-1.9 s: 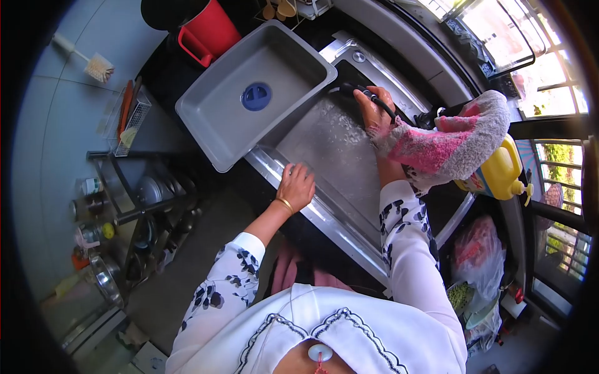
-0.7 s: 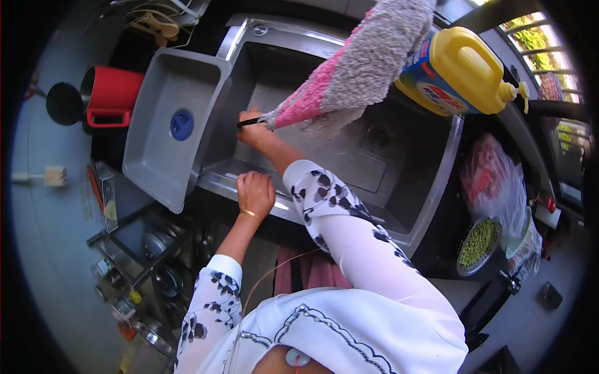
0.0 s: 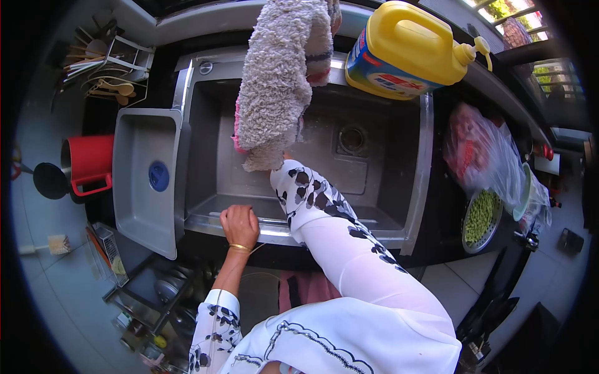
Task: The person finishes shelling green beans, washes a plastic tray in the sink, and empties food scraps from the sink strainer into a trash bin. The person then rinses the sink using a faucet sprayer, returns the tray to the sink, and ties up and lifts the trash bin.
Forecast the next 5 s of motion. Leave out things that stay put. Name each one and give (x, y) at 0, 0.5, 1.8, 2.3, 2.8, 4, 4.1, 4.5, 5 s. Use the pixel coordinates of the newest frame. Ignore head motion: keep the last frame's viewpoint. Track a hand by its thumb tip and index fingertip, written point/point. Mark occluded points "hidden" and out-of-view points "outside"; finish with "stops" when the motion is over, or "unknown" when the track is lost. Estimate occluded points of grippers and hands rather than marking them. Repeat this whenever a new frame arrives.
black faucet sprayer: (244, 171) (260, 172) (347, 198) (325, 204) (322, 204) (351, 120) (366, 121) (399, 164) (391, 189)
left hand: (251, 213)/(251, 209) (252, 213)/(251, 210) (257, 213)/(255, 200) (321, 201)/(320, 199) (315, 201)/(315, 199) (271, 221)/(267, 214) stops
right hand: (248, 151)/(247, 144) (236, 178)/(235, 175) (339, 199)/(338, 192) (322, 211)/(316, 196) (328, 215)/(320, 199) (334, 127)/(332, 118) (350, 131)/(347, 122) (372, 168)/(373, 159) (367, 189)/(367, 181)

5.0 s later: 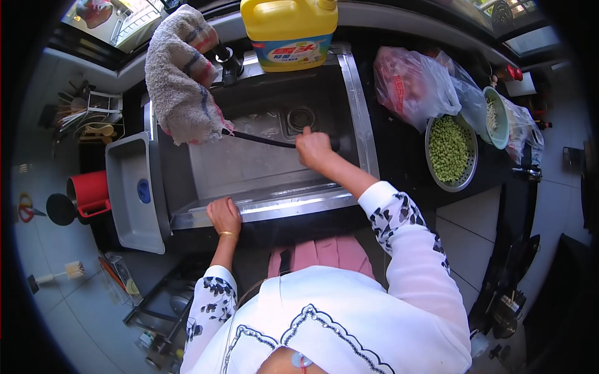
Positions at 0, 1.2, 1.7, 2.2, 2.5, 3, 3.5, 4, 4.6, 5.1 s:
black faucet sprayer: (329, 145) (248, 186) (270, 147) (229, 182) (196, 173) (202, 165) (209, 157) (217, 147) (218, 139) (219, 133)
left hand: (230, 201)/(229, 200) (232, 199)/(230, 198) (230, 200)/(228, 196) (268, 194)/(264, 188) (216, 200)/(213, 195) stops
right hand: (305, 151)/(304, 144) (230, 193)/(228, 185) (258, 154)/(262, 147) (221, 180)/(222, 173) (188, 178)/(189, 171) (200, 161)/(198, 152) (214, 127)/(213, 119) (222, 150)/(219, 142) (214, 100)/(210, 96) (299, 128)/(297, 123)

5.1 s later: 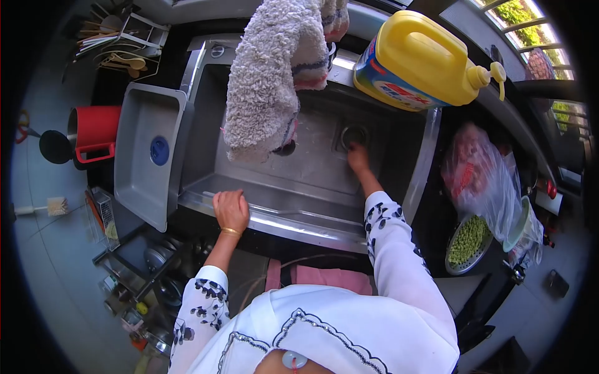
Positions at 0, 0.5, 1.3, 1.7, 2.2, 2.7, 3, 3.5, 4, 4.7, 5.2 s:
small metal sink strainer: (354, 138) (354, 139) (353, 179) (345, 201) (320, 236) (333, 241) (343, 235) (284, 243) (212, 291) (246, 234) (257, 225)
left hand: (242, 197)/(241, 193) (241, 198)/(240, 193) (237, 200)/(236, 199) (233, 267)/(228, 261) (235, 308)/(229, 306) (230, 309)/(225, 307) (232, 305)/(227, 303) (238, 305)/(234, 303) (253, 314)/(250, 311) (290, 317)/(287, 314) (297, 315)/(295, 312)
right hand: (350, 149)/(349, 142) (351, 152)/(350, 142) (355, 189)/(360, 176) (347, 210)/(354, 200) (328, 239)/(332, 231) (338, 241)/(347, 233) (348, 235)/(358, 226) (301, 240)/(304, 236) (235, 285)/(232, 281) (249, 222)/(252, 225) (262, 215)/(264, 216)

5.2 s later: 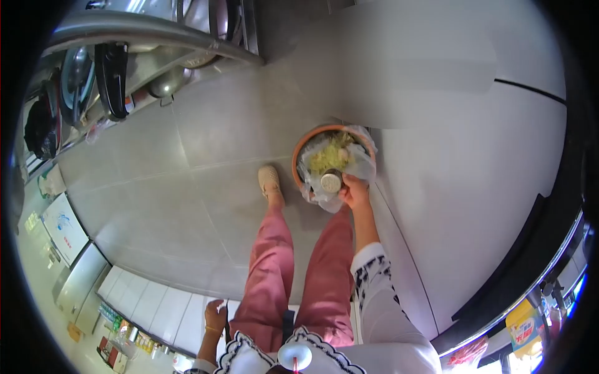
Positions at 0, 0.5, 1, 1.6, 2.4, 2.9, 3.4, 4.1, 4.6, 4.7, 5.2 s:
gray plastic tray with blue plug: hidden hidden hidden hidden hidden hidden (577, 255) (543, 263) (542, 262) (541, 254) (545, 267)
small metal sink strainer: (331, 181) (334, 188) (398, 326) (470, 263) (477, 269) stops
left hand: (222, 307)/(221, 301) (221, 310)/(219, 304) (202, 304)/(201, 296) (226, 342)/(225, 333) outside outside (289, 354)/(289, 345) (287, 359)/(286, 348) (285, 361)/(282, 351) (280, 361)/(278, 351) (285, 361)/(283, 350)
right hand: (346, 176)/(343, 180) (333, 205)/(335, 200) outside (476, 287)/(475, 283) (488, 283)/(490, 277) unknown

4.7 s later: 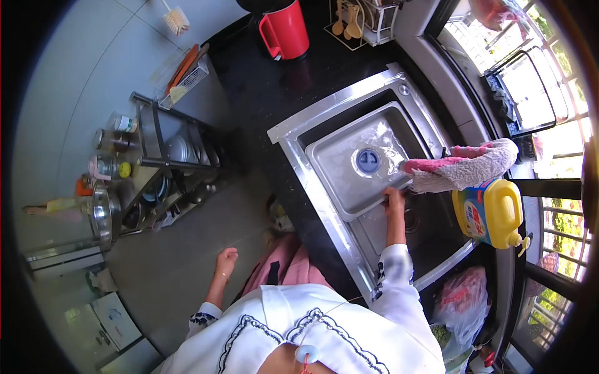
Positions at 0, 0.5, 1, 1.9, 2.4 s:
gray plastic tray with blue plug: (365, 161) (364, 162) (325, 164) hidden hidden
left hand: (236, 255)/(236, 251) (239, 258)/(239, 254) (243, 258)/(244, 254) (244, 290)/(244, 289) (240, 288)/(240, 287)
right hand: (383, 190)/(388, 186) (377, 198)/(377, 197) (289, 216)/(289, 216) (300, 215)/(302, 216) (297, 218)/(300, 216)

